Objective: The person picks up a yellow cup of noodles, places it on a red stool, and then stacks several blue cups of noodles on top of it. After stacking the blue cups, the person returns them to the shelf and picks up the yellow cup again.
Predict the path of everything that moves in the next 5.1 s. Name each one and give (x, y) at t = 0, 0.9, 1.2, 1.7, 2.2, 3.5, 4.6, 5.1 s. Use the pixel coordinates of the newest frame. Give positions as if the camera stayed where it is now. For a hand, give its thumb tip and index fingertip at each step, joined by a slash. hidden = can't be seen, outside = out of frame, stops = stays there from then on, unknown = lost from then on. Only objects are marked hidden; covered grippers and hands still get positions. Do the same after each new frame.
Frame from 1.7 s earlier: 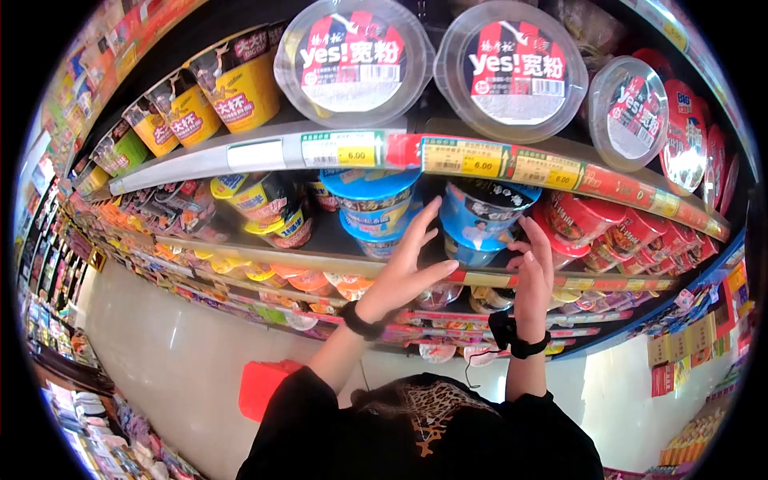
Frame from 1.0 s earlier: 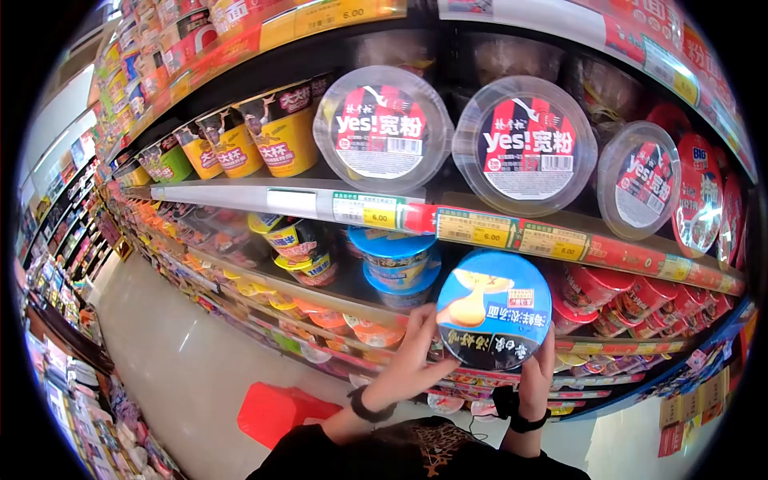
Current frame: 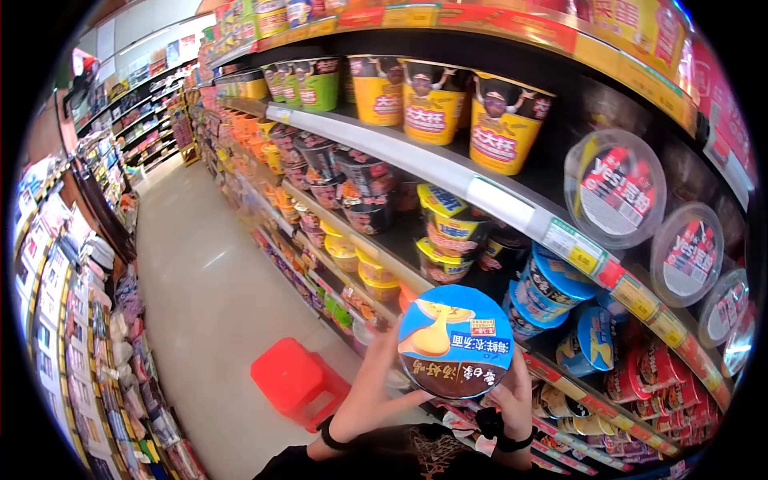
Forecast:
blue noodle cup: (456, 342) (327, 316) (297, 317) (279, 353) (292, 376) stops
left hand: (429, 397)/(401, 319) (309, 368)/(267, 303) (286, 362)/(255, 310) (267, 373)/(253, 346) (278, 386)/(278, 380) (297, 395)/(292, 393) (346, 337)/(350, 324) (448, 354)/(460, 338)
right hand: (489, 385)/(500, 338) (362, 354)/(371, 301) (329, 342)/(329, 298) (301, 354)/(297, 345) (298, 372)/(298, 368) (303, 388)/(307, 390) (434, 351)/(423, 346) (556, 397)/(539, 380)

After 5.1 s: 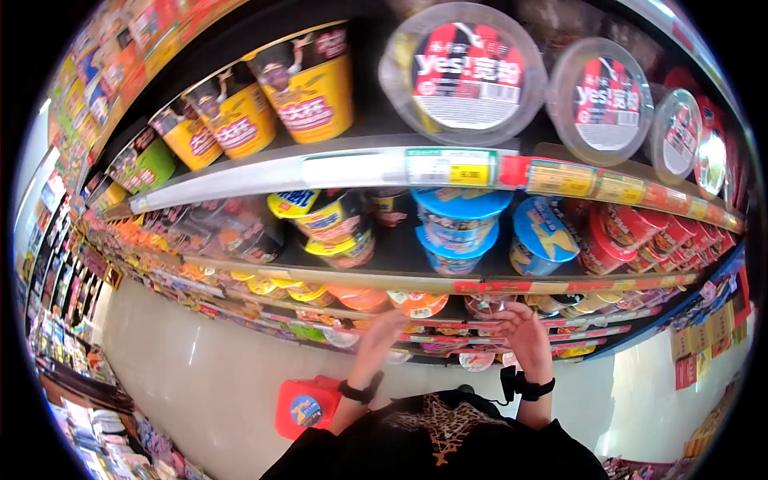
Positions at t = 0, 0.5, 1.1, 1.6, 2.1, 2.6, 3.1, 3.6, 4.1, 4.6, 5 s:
blue noodle cup: (541, 236) (541, 236) (539, 238) (550, 268) (484, 317) (402, 349) (334, 370) (260, 407) (280, 422) (294, 414) (288, 411)
left hand: (400, 332)/(404, 310) (506, 305)/(503, 262) (534, 274)/(513, 233) (548, 308)/(522, 260) (469, 372)/(437, 320) (378, 416)/(348, 371) (316, 428)/(287, 391) (250, 447)/(231, 427) (266, 447)/(269, 440) (274, 429)/(282, 423) (277, 423)/(281, 419)
right hand: (534, 313)/(508, 305) (616, 293)/(592, 264) (609, 269)/(584, 241) (616, 297)/(592, 266) (571, 334)/(538, 304) (486, 373)/(446, 327) (393, 387)/(365, 349) (284, 399)/(272, 382) (280, 403)/(282, 402) (300, 403)/(302, 403) (289, 411)/(294, 406)

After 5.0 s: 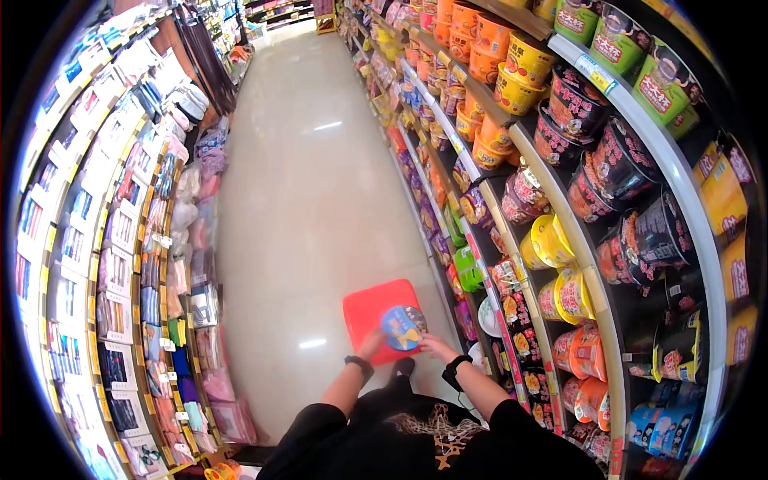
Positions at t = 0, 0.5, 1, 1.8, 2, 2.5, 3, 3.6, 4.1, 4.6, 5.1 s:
blue noodle cup: (672, 432) (672, 432) (672, 432) (672, 432) (672, 432) (671, 432) (652, 453) (640, 451) (601, 415) (494, 361) (417, 331)
left hand: (390, 333)/(390, 327) (411, 333)/(399, 319) (538, 395)/(551, 383) (625, 461)/(648, 450) (645, 453)/(674, 431) (651, 444)/(674, 408) (624, 467)/(646, 437) (617, 474)/(644, 430) (574, 456)/(598, 392) (476, 396)/(467, 348) (399, 338)/(399, 325)
right hand: (416, 340)/(416, 333) (467, 350)/(463, 341) (571, 403)/(579, 392) outside outside (639, 468)/(666, 454) outside/(651, 471) outside/(646, 459) (591, 462)/(629, 419) (522, 413)/(543, 359) (446, 342)/(439, 325)

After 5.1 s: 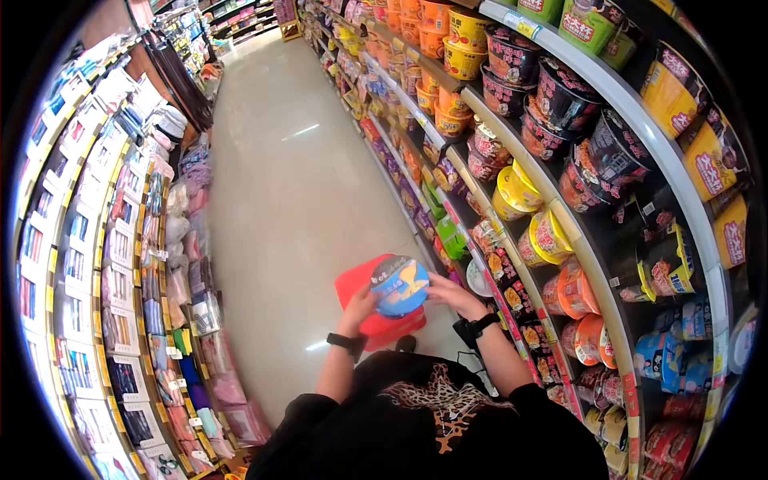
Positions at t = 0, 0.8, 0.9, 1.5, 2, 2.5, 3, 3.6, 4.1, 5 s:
blue noodle cup: (659, 360) (659, 360) (659, 360) (659, 360) (659, 360) (659, 360) (663, 353) (661, 363) (675, 358) (645, 344)
left hand: (382, 291)/(381, 281) (387, 291)/(382, 287) (387, 292)/(383, 288) (438, 291)/(433, 275) (569, 354)/(577, 342) (642, 378)/(658, 355) (667, 362)/(677, 334) (665, 375)/(674, 340) (675, 371)/(686, 332) (643, 400)/(655, 341)
right hand: (426, 288)/(419, 275) (417, 292)/(414, 285) (418, 292)/(416, 285) (486, 298)/(481, 287) (622, 367)/(629, 353) (655, 408)/(668, 396) (663, 403)/(676, 385) (666, 417)/(673, 394) (672, 418)/(682, 389) (661, 400)/(667, 357)

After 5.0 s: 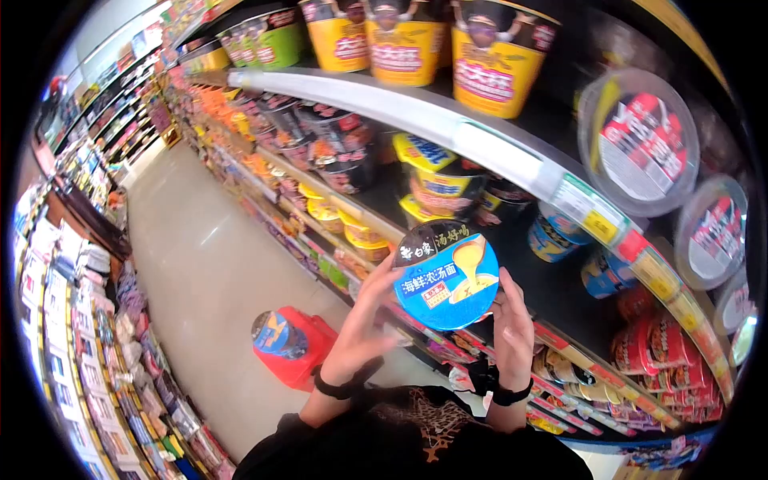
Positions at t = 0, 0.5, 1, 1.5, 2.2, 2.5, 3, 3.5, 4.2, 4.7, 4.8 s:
blue noodle cup: (445, 275) (292, 274) (224, 296) (247, 326) (248, 325) (255, 329) stops
left hand: (399, 345)/(401, 267) (254, 333)/(249, 274) (201, 323)/(199, 298) (217, 329)/(227, 323) (219, 323)/(222, 315) (231, 317)/(228, 302) (314, 312)/(322, 289) (455, 333)/(468, 316) (622, 250)/(628, 251) (614, 249)/(615, 253) (616, 249)/(615, 253)
right hand: (508, 328)/(503, 271) (350, 297)/(340, 259) (248, 292)/(247, 271) (260, 312)/(258, 308) (266, 308)/(273, 303) (275, 293)/(276, 287) (369, 295)/(365, 284) (529, 338)/(522, 317) (663, 320)/(655, 296) (651, 295)/(641, 278) (648, 295)/(640, 277)

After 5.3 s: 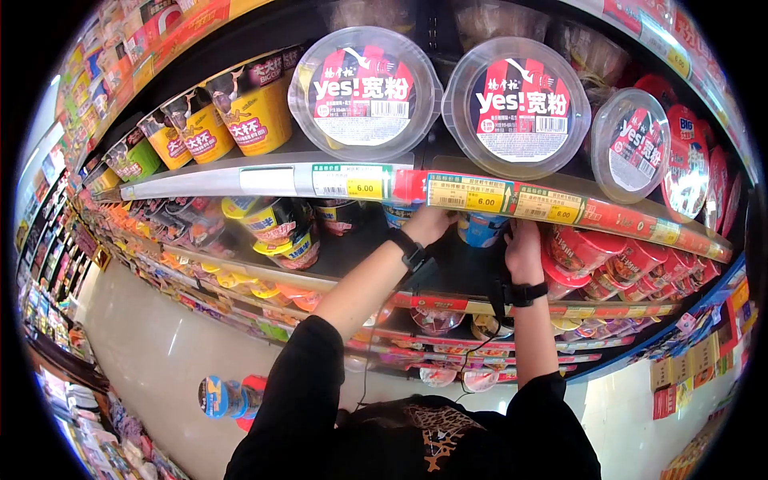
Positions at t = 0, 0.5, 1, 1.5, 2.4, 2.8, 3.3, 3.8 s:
blue noodle cup: hidden (495, 241) (488, 243) (416, 253) (186, 354) (166, 386) (183, 385) (190, 386)
blue noodle cup: (481, 229) (479, 273) (454, 273) stops
left hand: (450, 186)/(462, 186) (459, 231)/(469, 219) (457, 253)/(459, 210) (373, 321)/(359, 259) (194, 397)/(168, 369) (178, 412)/(160, 396) (179, 404)/(176, 395) (179, 399)/(185, 394)
right hand: (525, 208)/(519, 200) (531, 263)/(523, 242) (517, 271)/(529, 238) (452, 306)/(471, 265) (224, 370)/(210, 332) (190, 387)/(179, 366) (203, 383)/(197, 367) (195, 376)/(198, 373)

